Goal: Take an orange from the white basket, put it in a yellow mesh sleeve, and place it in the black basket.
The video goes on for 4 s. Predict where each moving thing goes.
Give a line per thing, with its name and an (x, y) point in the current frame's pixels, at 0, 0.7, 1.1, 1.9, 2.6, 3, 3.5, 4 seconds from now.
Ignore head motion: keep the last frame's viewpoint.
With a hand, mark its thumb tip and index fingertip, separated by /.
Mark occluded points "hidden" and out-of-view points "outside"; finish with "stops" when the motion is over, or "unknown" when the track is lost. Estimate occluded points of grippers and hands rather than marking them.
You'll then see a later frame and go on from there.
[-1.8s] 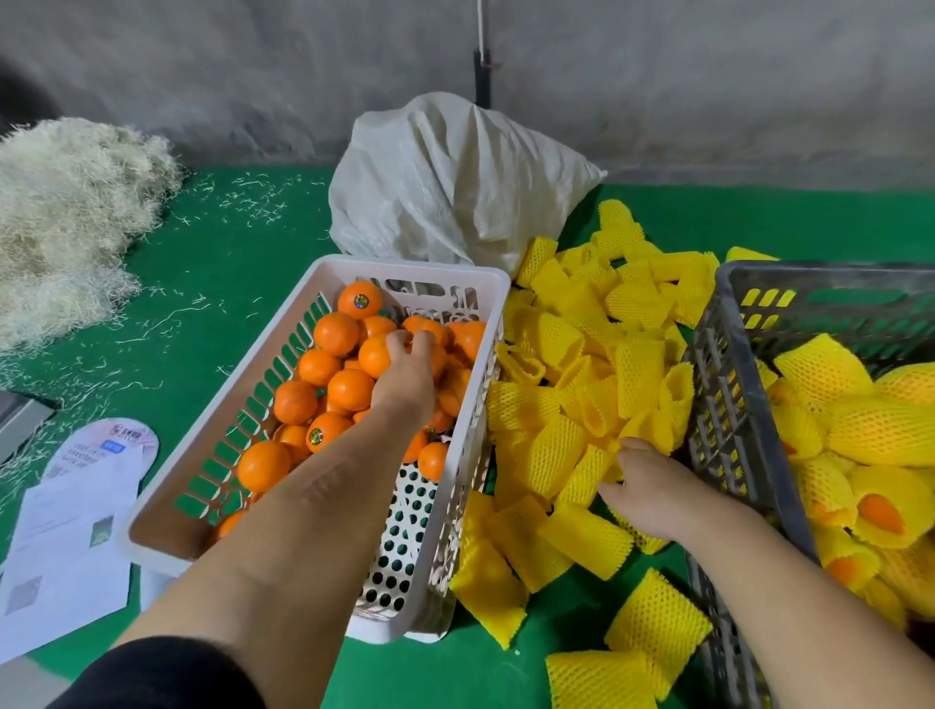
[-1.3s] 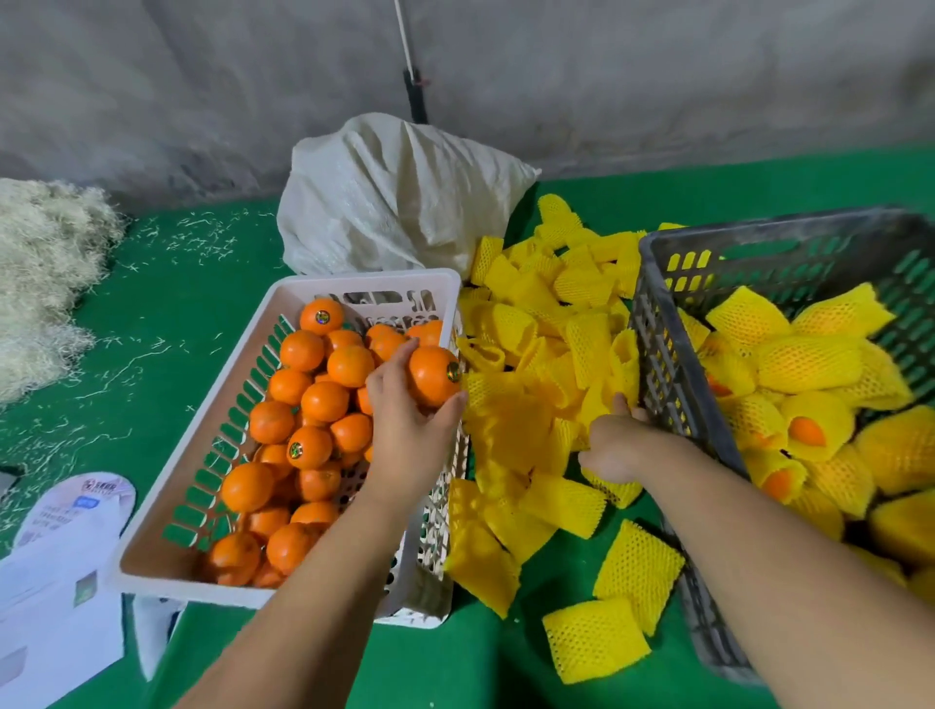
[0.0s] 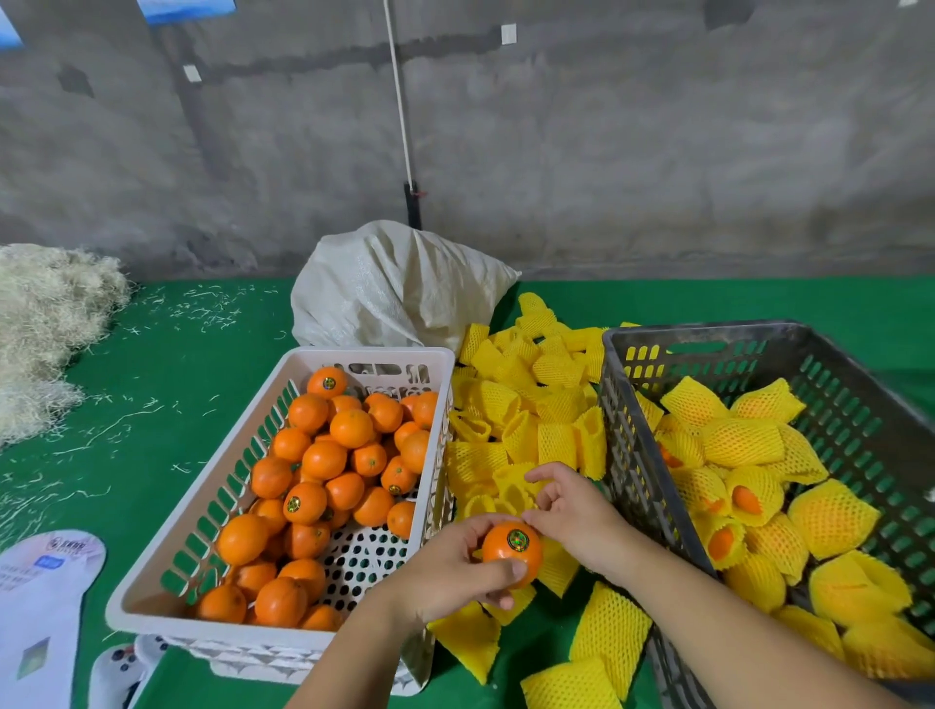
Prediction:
orange with sticker: (511, 551) (490, 520) (492, 526) (469, 504) (472, 501) (490, 492) (470, 478) (497, 490)
yellow mesh sleeve: (519, 490) (518, 477) (535, 466) (482, 479) (482, 482) (482, 471) (467, 464) (494, 475)
left hand: (528, 566)/(525, 523) (517, 542)/(487, 479) (512, 552)/(507, 489) (495, 525)/(456, 458) (501, 506)/(471, 486) (522, 511)/(486, 457) (510, 491)/(462, 454) (528, 513)/(487, 450)
right hand: (525, 515)/(524, 480) (546, 488)/(532, 475) (541, 481)/(552, 470) (521, 522)/(505, 514) (525, 512)/(515, 502) (531, 490)/(521, 452) (525, 479)/(524, 460) (524, 480)/(505, 456)

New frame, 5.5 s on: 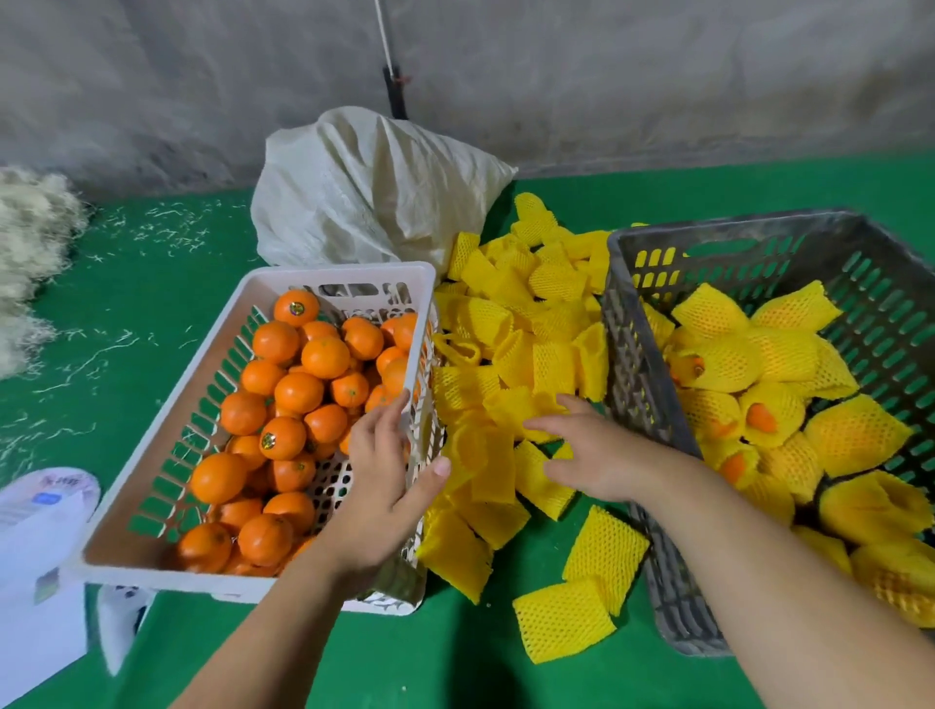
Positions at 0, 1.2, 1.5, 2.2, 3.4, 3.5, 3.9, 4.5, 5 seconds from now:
orange with sticker: hidden hidden (326, 434) (414, 421) (457, 481) (475, 507) (434, 446) (442, 446) (438, 439)
yellow mesh sleeve: (514, 412) (453, 417) (459, 395) (467, 398) (502, 432) (502, 427) (474, 414) (455, 414) (446, 415)
left hand: (440, 457)/(407, 392) (348, 454)/(345, 417) (350, 465)/(345, 419) (426, 426)/(408, 387) (456, 502)/(479, 441) (471, 524)/(502, 464) (459, 458)/(431, 416) (460, 452)/(448, 431) (451, 472)/(443, 412)
right hand: (540, 461)/(520, 415) (476, 419)/(469, 415) (483, 415)/(468, 386) (480, 399)/(507, 423) (510, 422)/(527, 422) (517, 431)/(528, 410) (485, 458)/(468, 437) (470, 453)/(444, 436) (469, 447)/(448, 412)

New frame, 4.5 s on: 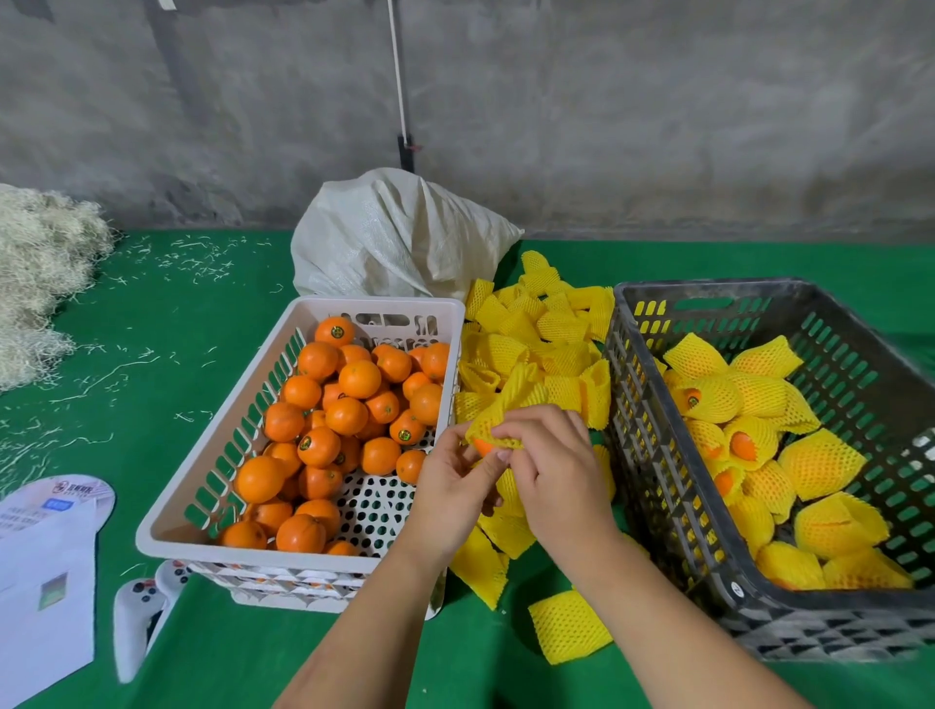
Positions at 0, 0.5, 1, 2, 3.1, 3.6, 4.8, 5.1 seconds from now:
large orange: (428, 403) (428, 403) (428, 403) (428, 403) (421, 396) (417, 382) (473, 460) (478, 445)
yellow mesh sleeve: hidden hidden hidden (577, 399) (536, 383) (529, 409) (489, 417) (491, 409)
left hand: (508, 445)/(494, 431) (498, 464)/(492, 413) (516, 468)/(490, 423) (497, 456)/(505, 442) (422, 416)/(421, 386) (440, 381)/(411, 377) (499, 463)/(469, 418) (497, 471)/(467, 410)
right hand: (522, 442)/(500, 428) (519, 439)/(503, 410) (481, 450)/(543, 405) (603, 431)/(614, 360) (542, 373)/(544, 387) (517, 393)/(521, 372) (519, 460)/(505, 446) (503, 456)/(508, 433)

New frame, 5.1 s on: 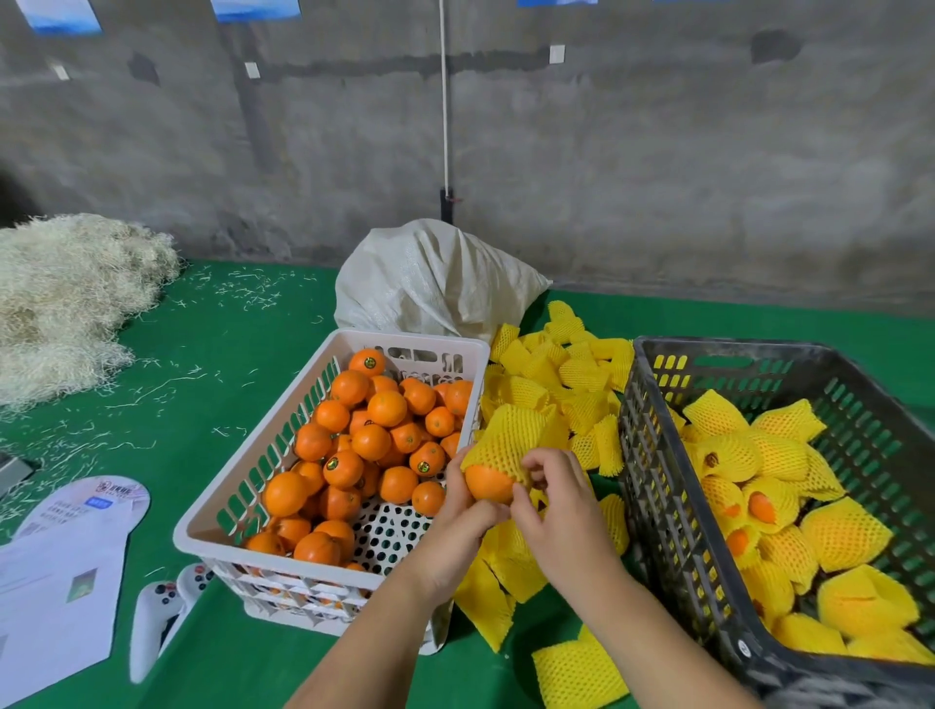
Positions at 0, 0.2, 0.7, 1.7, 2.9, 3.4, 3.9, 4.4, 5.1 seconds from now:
large orange: (492, 477) (494, 466) (501, 467) (509, 478) (522, 503) (681, 404) (680, 422) stops
yellow mesh sleeve: (507, 443) (512, 442) (511, 452) (508, 468) (523, 497) (681, 399) (681, 420) stops
orange with sticker: (430, 498) (430, 498) (430, 498) (430, 498) (430, 498) (430, 498) hidden hidden (433, 453)
yellow mesh sleeve: hidden hidden hidden hidden hidden (547, 486) (547, 486) (547, 486) (513, 446)
left hand: (509, 502)/(484, 443) (510, 476)/(489, 452) (511, 486)/(487, 445) (526, 499)/(495, 442) (533, 505)/(508, 447) (499, 491)/(488, 444) (494, 484)/(471, 437) (440, 469)/(409, 424) (436, 483)/(438, 446)
right hand: (515, 487)/(521, 466) (533, 471)/(529, 459) (524, 485)/(521, 454) (540, 490)/(538, 435) (508, 496)/(534, 456) (641, 398)/(709, 395) (562, 480)/(566, 430) (535, 529)/(538, 482) (523, 431)/(525, 443)

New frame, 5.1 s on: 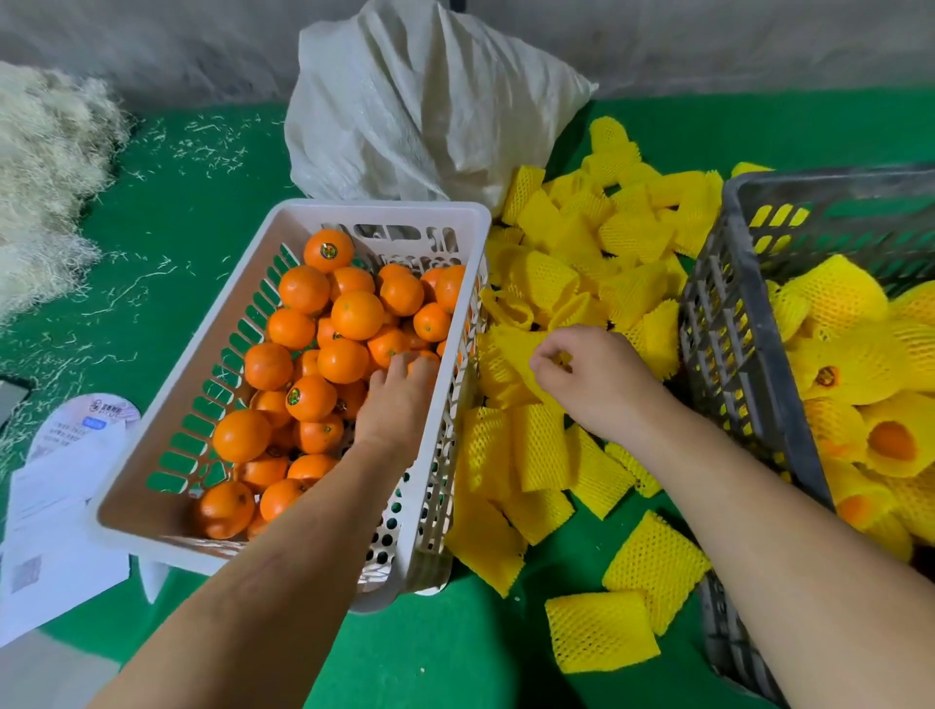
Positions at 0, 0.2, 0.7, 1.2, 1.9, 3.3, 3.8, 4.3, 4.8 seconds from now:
orange with sticker: (419, 373) (394, 357) (456, 445) (504, 559) (460, 445) (482, 441) (624, 402) (833, 301) (833, 301)
yellow mesh sleeve: (526, 358) (520, 350) (501, 411) (537, 469) (508, 402) (484, 413) (625, 388) (834, 298) (834, 298)
left hand: (427, 407)/(428, 360) (420, 358)/(379, 333) (449, 477)/(449, 418) (517, 692)/(523, 569) (468, 649)/(386, 491) (464, 645)/(356, 554) (523, 614)/(495, 528) (477, 469)/(436, 396) (456, 448)/(431, 391)
right hand: (531, 356)/(535, 369) (534, 327)/(564, 340) (493, 468)/(480, 464) (526, 540)/(535, 548) (516, 687)/(502, 676) outside (561, 596)/(670, 436) (757, 380)/(901, 313) (581, 469)/(562, 399)

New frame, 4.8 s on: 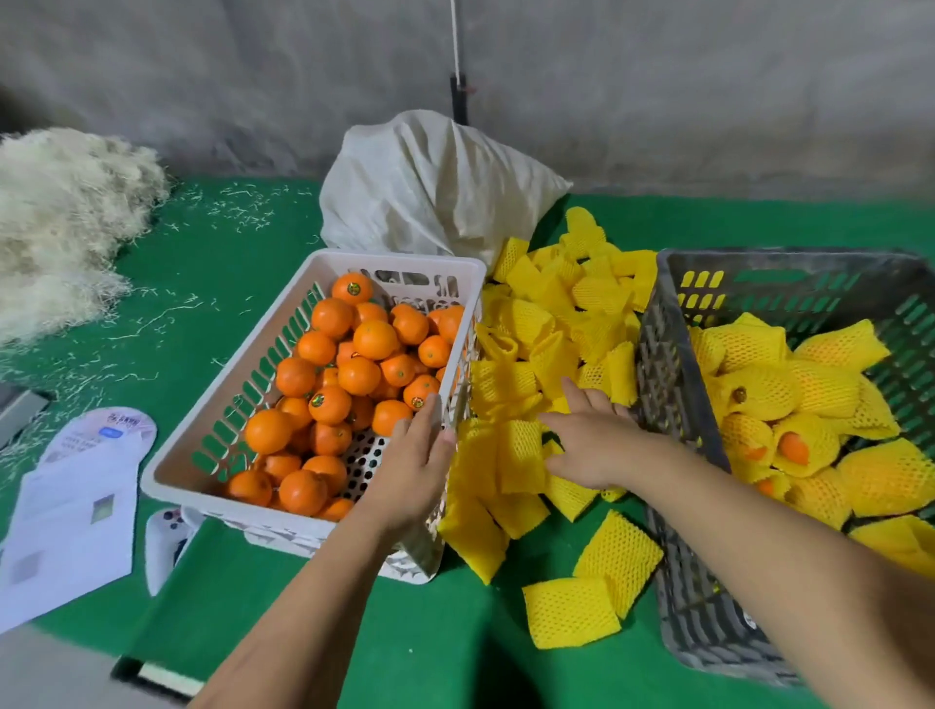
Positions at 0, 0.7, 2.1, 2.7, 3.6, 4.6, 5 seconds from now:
orange with sticker: (375, 339) (375, 339) (483, 444) (489, 465) (498, 465) (449, 432) (468, 447)
yellow mesh sleeve: (520, 456) (504, 441) (527, 421) (531, 428) (533, 427) (480, 395) (482, 399)
left hand: (455, 429)/(435, 391) (393, 465)/(403, 402) (475, 455)/(490, 414) (477, 466)/(499, 446) (496, 467)/(509, 446) (475, 443)/(432, 384) (489, 460)/(428, 370)
right hand: (550, 458)/(537, 406) (513, 459)/(505, 437) (528, 435)/(532, 420) (529, 449)/(528, 437) (567, 430)/(558, 415) (491, 448)/(485, 431) (497, 447)/(484, 430)

